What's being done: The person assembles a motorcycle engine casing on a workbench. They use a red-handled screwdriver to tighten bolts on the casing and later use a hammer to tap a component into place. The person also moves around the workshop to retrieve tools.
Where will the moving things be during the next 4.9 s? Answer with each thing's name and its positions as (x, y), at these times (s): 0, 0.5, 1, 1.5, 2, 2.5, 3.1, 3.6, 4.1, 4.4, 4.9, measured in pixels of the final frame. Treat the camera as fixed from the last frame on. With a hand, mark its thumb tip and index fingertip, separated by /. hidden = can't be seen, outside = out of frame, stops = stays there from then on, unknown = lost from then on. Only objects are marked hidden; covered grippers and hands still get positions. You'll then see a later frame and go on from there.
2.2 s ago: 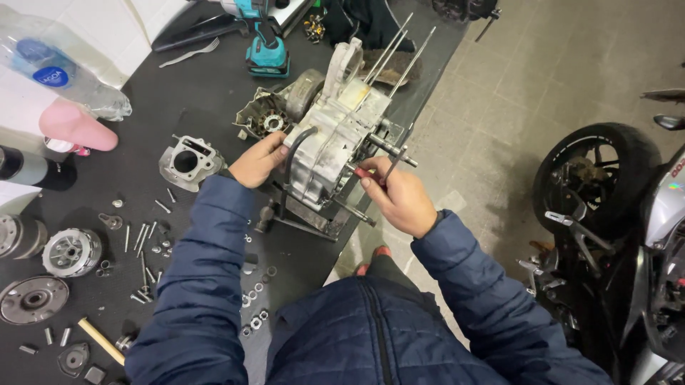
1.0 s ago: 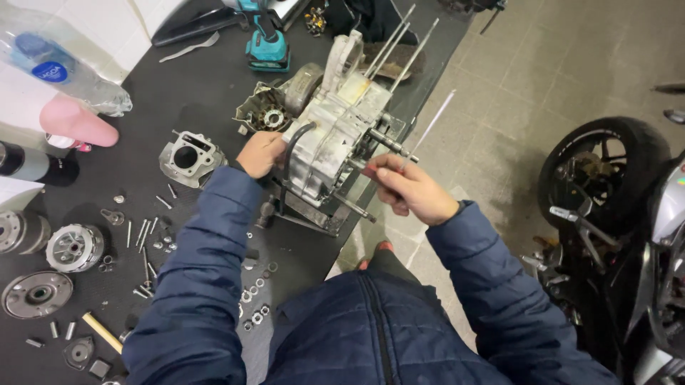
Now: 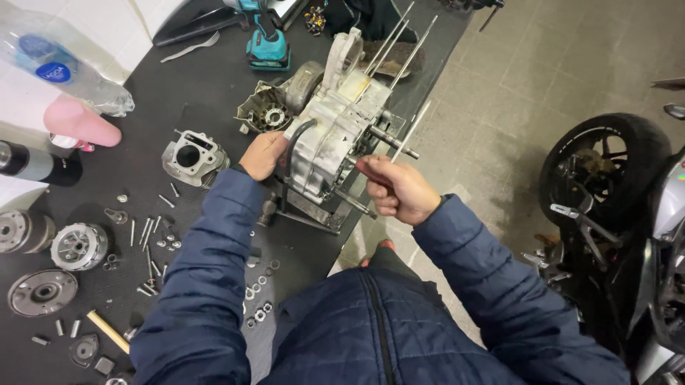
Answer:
red-handled screwdriver with long metal bar: (367, 168) (366, 166) (366, 166) (367, 168) (374, 173) (363, 171) (369, 172) (370, 172) (372, 168) (376, 167) (389, 175)
left hand: (289, 135)/(293, 152) (287, 136)/(288, 155) (290, 142)/(300, 145) (289, 145)/(295, 146) (287, 142)/(289, 153) (286, 138)/(289, 155) (289, 149)/(294, 147) (291, 145)/(293, 154) (295, 144)/(298, 147) (297, 132)/(298, 144) (281, 133)/(294, 124)
right hand: (372, 161)/(363, 169) (368, 166)/(361, 167) (367, 165)/(363, 166) (368, 165)/(362, 167) (370, 180)/(375, 163) (364, 183)/(359, 166) (361, 179)/(372, 161) (365, 178)/(369, 170) (370, 174)/(375, 165) (372, 173)/(377, 163) (389, 181)/(386, 169)

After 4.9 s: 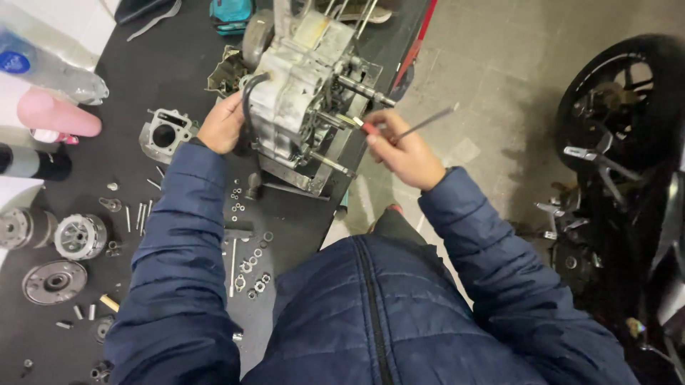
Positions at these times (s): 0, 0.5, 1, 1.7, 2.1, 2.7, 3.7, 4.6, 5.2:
red-handled screwdriver with long metal bar: (371, 130) (361, 146) (325, 220) (253, 116) (250, 115) (248, 110) (251, 116) (243, 109) (242, 112)
left hand: (254, 101)/(267, 90) (256, 113)/(265, 91) (255, 182)/(258, 157) (266, 119)/(274, 130) (264, 117)/(272, 125) (259, 114)/(269, 107) (260, 117)/(268, 118) (253, 116)/(264, 109) (253, 117)/(263, 110)
right hand: (372, 138)/(368, 125) (355, 157)/(358, 136) (322, 231)/(320, 215) (354, 127)/(355, 144) (349, 133)/(356, 141) (345, 131)/(356, 135) (351, 133)/(351, 147) (337, 135)/(347, 138) (342, 134)/(339, 145)

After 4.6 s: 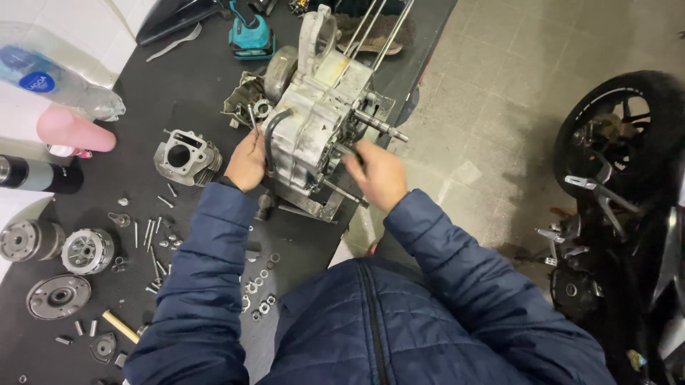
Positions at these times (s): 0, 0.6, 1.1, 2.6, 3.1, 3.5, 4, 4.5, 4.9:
right hand: (345, 154)/(354, 157) (350, 153)/(346, 164) (348, 152)/(350, 161) (359, 195)/(361, 212) (356, 150)/(352, 172) (349, 149)/(356, 165) (355, 146)/(355, 161) stops

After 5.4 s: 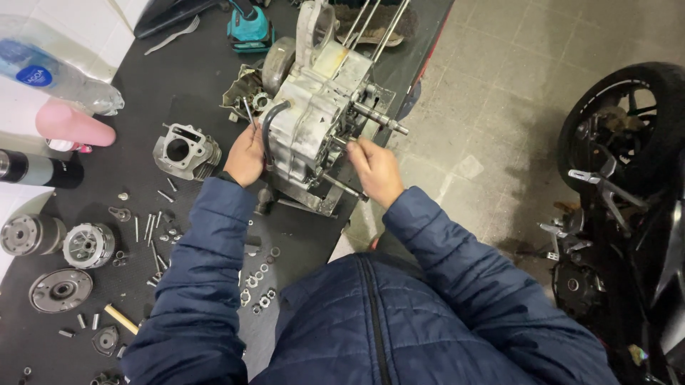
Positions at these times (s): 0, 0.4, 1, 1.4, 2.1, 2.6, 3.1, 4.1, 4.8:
red-handled screwdriver with long metal bar: (252, 120) (252, 120) (251, 121) (250, 123) (200, 179) (282, 169) (365, 160) (353, 154) (359, 157)
left hand: (262, 126)/(272, 123) (263, 126)/(272, 122) (262, 127)/(273, 124) (261, 130)/(272, 127) (165, 151)/(199, 148) (362, 220)/(362, 205) (297, 147)/(274, 109) (315, 147)/(281, 105) (257, 124)/(266, 112)
right hand: (349, 149)/(354, 157) (352, 147)/(356, 159) (346, 150)/(357, 151) (343, 152)/(353, 149) (375, 176)/(376, 163) (356, 254)/(345, 237) (368, 168)/(361, 148) (347, 165)/(350, 142) (347, 167)/(354, 138)

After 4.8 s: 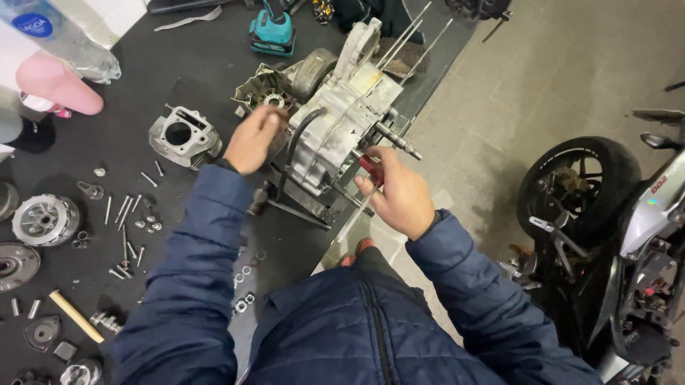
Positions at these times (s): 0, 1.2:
red-handled screwdriver with long metal bar: (371, 169) (370, 212)
left hand: (275, 116)/(282, 107) (281, 115)/(279, 128)
right hand: (359, 176)/(370, 151) (364, 224)/(363, 209)

